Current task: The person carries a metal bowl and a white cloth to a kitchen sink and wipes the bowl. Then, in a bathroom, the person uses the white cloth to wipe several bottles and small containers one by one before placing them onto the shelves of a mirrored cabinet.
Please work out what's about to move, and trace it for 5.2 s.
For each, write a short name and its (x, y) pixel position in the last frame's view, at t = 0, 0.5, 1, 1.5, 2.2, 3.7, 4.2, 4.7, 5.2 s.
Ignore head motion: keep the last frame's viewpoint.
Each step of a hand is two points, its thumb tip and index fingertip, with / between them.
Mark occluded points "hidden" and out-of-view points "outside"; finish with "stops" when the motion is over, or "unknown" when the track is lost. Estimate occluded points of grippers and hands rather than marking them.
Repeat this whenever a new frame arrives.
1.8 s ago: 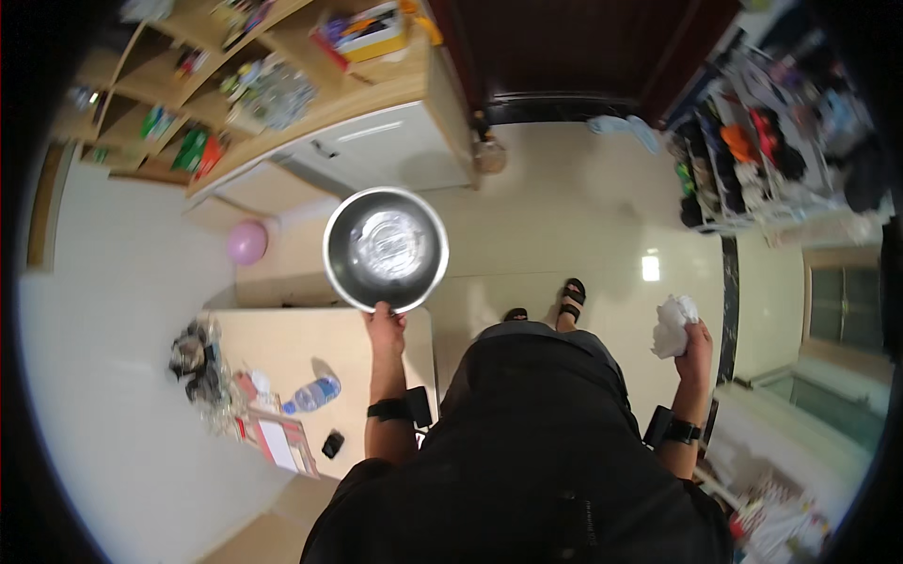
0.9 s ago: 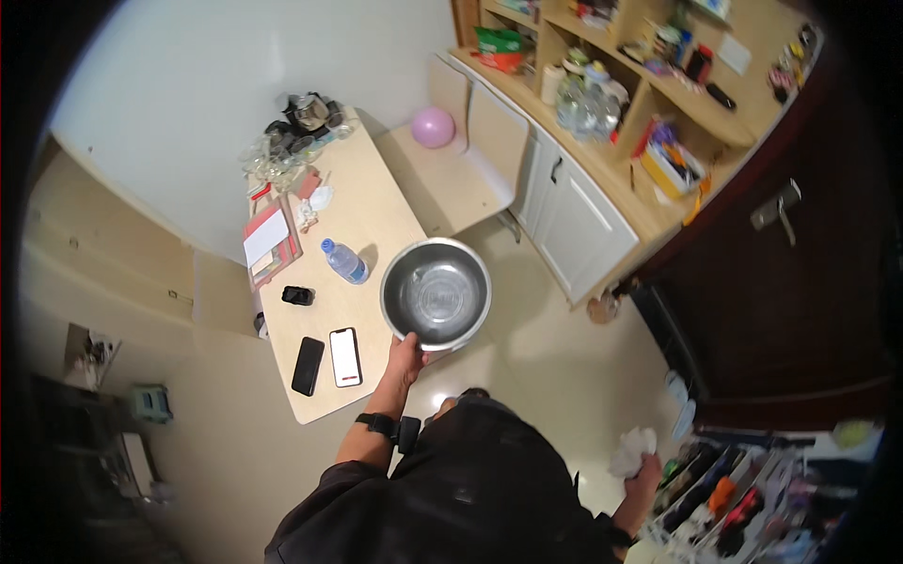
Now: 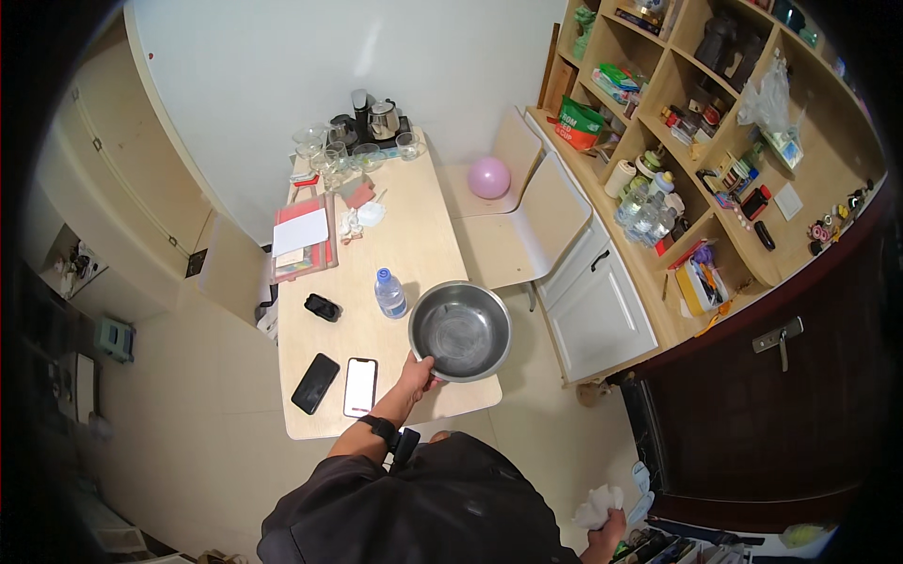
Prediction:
white cloth: (598, 506) (588, 509) (581, 506) (580, 491) (565, 495) outside (709, 550) (711, 465) (684, 419)
left hand: (433, 359)/(430, 349) (432, 356)/(434, 341) (427, 354)/(427, 342) (418, 362)/(419, 354) (423, 342)/(417, 329) (575, 454)/(572, 452) (463, 385)/(460, 395) (417, 363)/(421, 378) (397, 363)/(399, 375)
right hand: (611, 510)/(613, 498) (599, 512)/(602, 500) (603, 505)/(598, 494) (601, 489)/(597, 478) (588, 492)/(584, 482) outside/(611, 556) (718, 555)/(726, 538) (731, 472)/(735, 448) (703, 418)/(704, 399)

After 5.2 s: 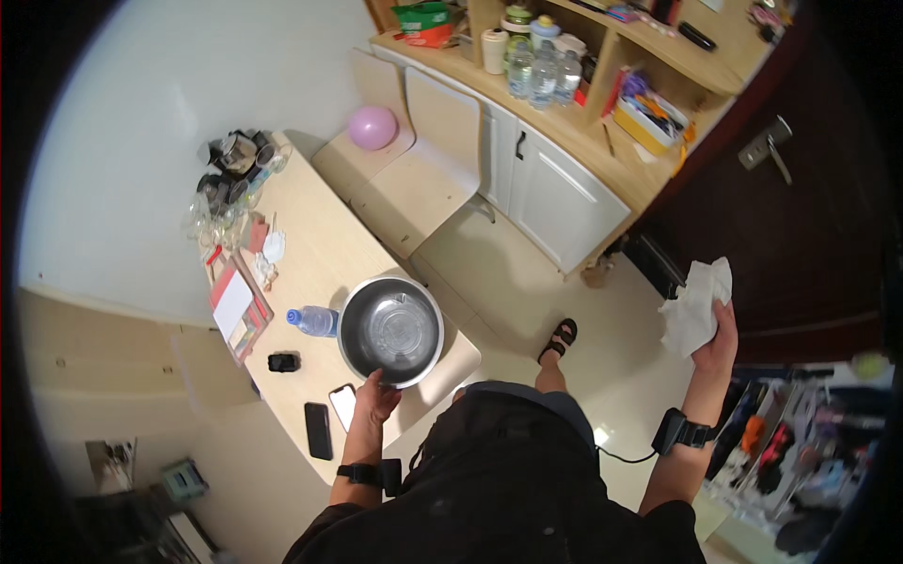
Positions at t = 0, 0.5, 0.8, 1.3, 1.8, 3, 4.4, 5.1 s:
white cloth: (696, 306) (659, 196) (655, 188) (631, 166) (551, 106) (483, 79) (524, 90) (515, 91)
green and orange pouch: (425, 24) (425, 24) (425, 24) (425, 24) (425, 24) (425, 24) (429, 24) (405, 45)
left hand: (376, 369)/(387, 375) (441, 347)/(453, 359) (459, 290)/(465, 304) (434, 179)/(435, 194) (320, 159)/(301, 182) (281, 180)/(251, 190) (417, 34)/(417, 28) (389, 75)/(390, 72)
right hand: (719, 301)/(712, 270) (671, 185)/(657, 169) (665, 176)/(648, 164) (639, 154)/(622, 147) (556, 92)/(551, 89) (487, 67)/(486, 71) (529, 82)/(528, 84) (521, 83)/(518, 86)

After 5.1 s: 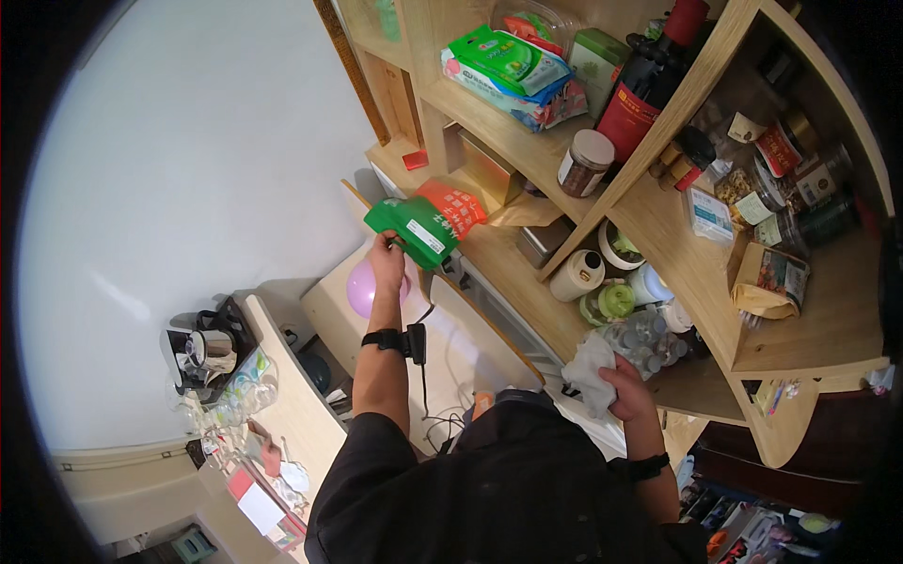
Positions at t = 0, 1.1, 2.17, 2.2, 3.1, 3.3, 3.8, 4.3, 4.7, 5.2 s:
large stainless steel bowl: outside outside outside outside outside outside (449, 561) outside outside outside
white cloth: (590, 374) (601, 394) (600, 459) (598, 461) (582, 555) outside outside outside outside outside
green and orange pouch: (427, 221) (466, 179) (481, 194) stops
left hand: (397, 241)/(398, 234) (483, 223)/(469, 193) (455, 490)/(431, 479) (450, 501)/(426, 491) outside outside outside outside outside/(601, 559) outside
right hand: (601, 372)/(593, 352) (616, 389)/(609, 368) (607, 455)/(589, 444) (605, 458)/(587, 447) (589, 552)/(580, 538) outside/(599, 555) outside outside outside outside

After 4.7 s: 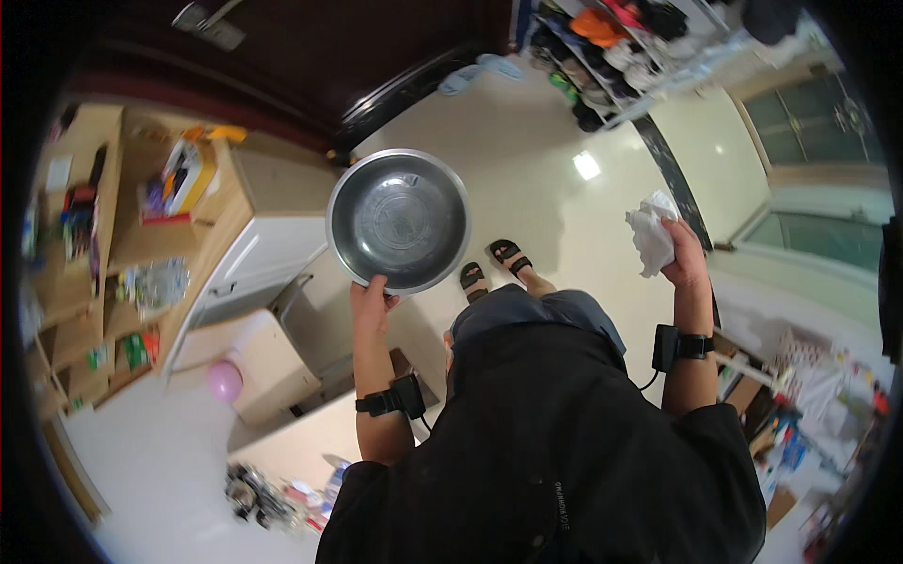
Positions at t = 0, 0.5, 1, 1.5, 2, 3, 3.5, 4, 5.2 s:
large stainless steel bowl: (399, 221) (596, 172) (763, 251) (794, 257) (808, 222) (832, 129) (825, 120) (819, 118) (811, 71)
white cloth: (652, 233) (687, 291) (730, 318) (746, 305) (788, 257) (830, 166) (825, 158) hidden hidden
frosted glass door with ornament: (810, 124) (810, 124) (810, 124) (810, 124) (810, 124) (810, 124) (844, 122) (850, 128) hidden
left hand: (382, 275)/(378, 269) (536, 198)/(534, 193) (715, 225)/(708, 224) (779, 229)/(768, 227) (822, 137)/(815, 132) unknown
right hand: (664, 219)/(650, 210) (702, 285)/(692, 276) (740, 307)/(726, 304) (755, 299)/(750, 295) (794, 255)/(789, 255) (830, 160)/(827, 158) (824, 148)/(820, 148) (818, 141)/(813, 141) (807, 87)/(806, 89)

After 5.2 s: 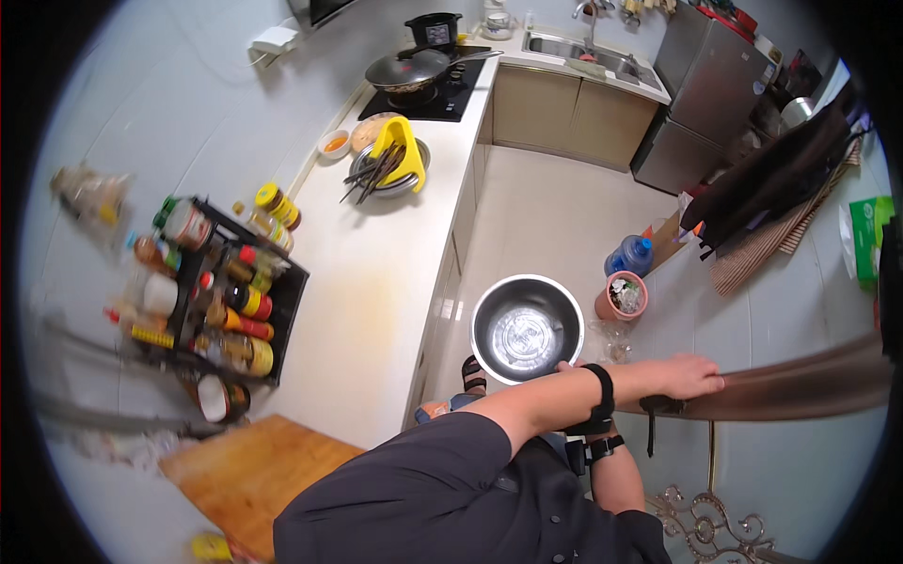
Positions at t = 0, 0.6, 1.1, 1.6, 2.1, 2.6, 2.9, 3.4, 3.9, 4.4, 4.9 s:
large stainless steel bowl: (528, 329) (419, 218) (366, 260) (367, 273) (445, 224) (490, 154) (498, 153) (489, 136) (467, 111) (459, 113) (451, 109)
white cloth: hidden hidden (436, 250) (443, 281) (522, 246) (550, 199) (558, 202) (545, 180) (522, 142) (514, 141) (507, 135)
frosted glass door with ornament: (734, 472) (632, 512) (456, 529) stops
left hand: (720, 387)/(711, 382) (597, 164)/(603, 172) (307, 265)/(329, 254) (327, 318)/(343, 311) (373, 253)/(379, 258) (388, 202)/(390, 207) (386, 201)/(387, 214) (391, 185)/(396, 194) (389, 190)/(391, 200) (392, 189)/(388, 195) (372, 180)/(367, 191)
right hand: (557, 370)/(560, 368) (476, 237)/(479, 243) (409, 252)/(414, 258) (418, 270)/(427, 274) (502, 233)/(500, 238) (536, 182)/(534, 188) (543, 182)/(541, 189) (532, 162)/(531, 169) (506, 131)/(507, 138) (496, 130)/(495, 137) (489, 124)/(488, 131)

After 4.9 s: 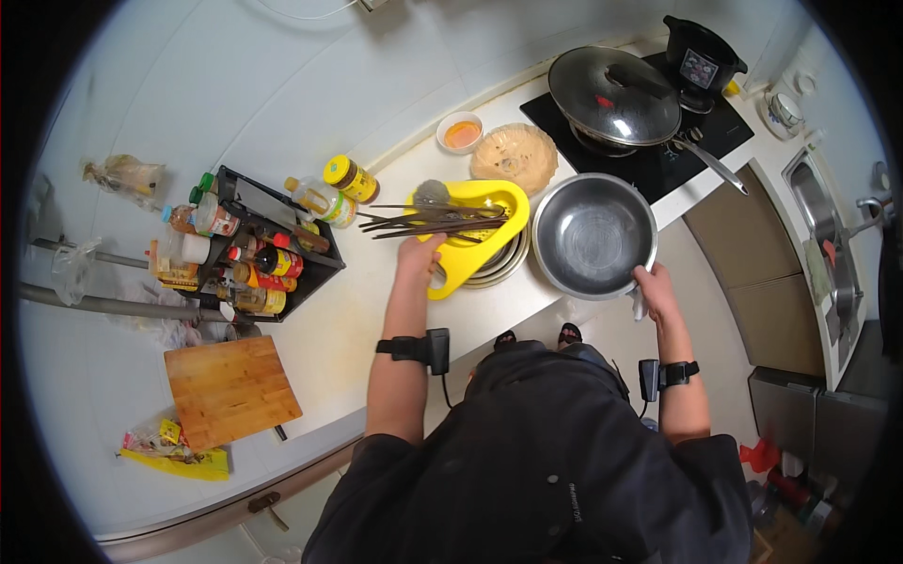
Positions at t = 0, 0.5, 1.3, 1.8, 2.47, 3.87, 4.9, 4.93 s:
large stainless steel bowl: (594, 235) (471, 238) (397, 302) stops
white cloth: (639, 302) (540, 284) (461, 311) (512, 283) (568, 296) (839, 318) (822, 223) (823, 226)
yellow drain basket with chopsticks: (468, 227) (397, 254) (399, 309) (397, 310) (382, 308) stops
left hand: (444, 235)/(434, 240) (377, 266)/(369, 271) (383, 318)/(379, 318) (371, 316)/(362, 321) (468, 291)/(465, 290) (833, 326)/(834, 327) (824, 205)/(820, 207) (824, 210)/(820, 210)
right hand: (636, 270)/(631, 269) (517, 251)/(522, 253) (457, 306)/(464, 302) (526, 263)/(502, 261) (580, 299)/(559, 267) (832, 299)/(832, 292) (846, 246)/(847, 239) (844, 245)/(845, 238)

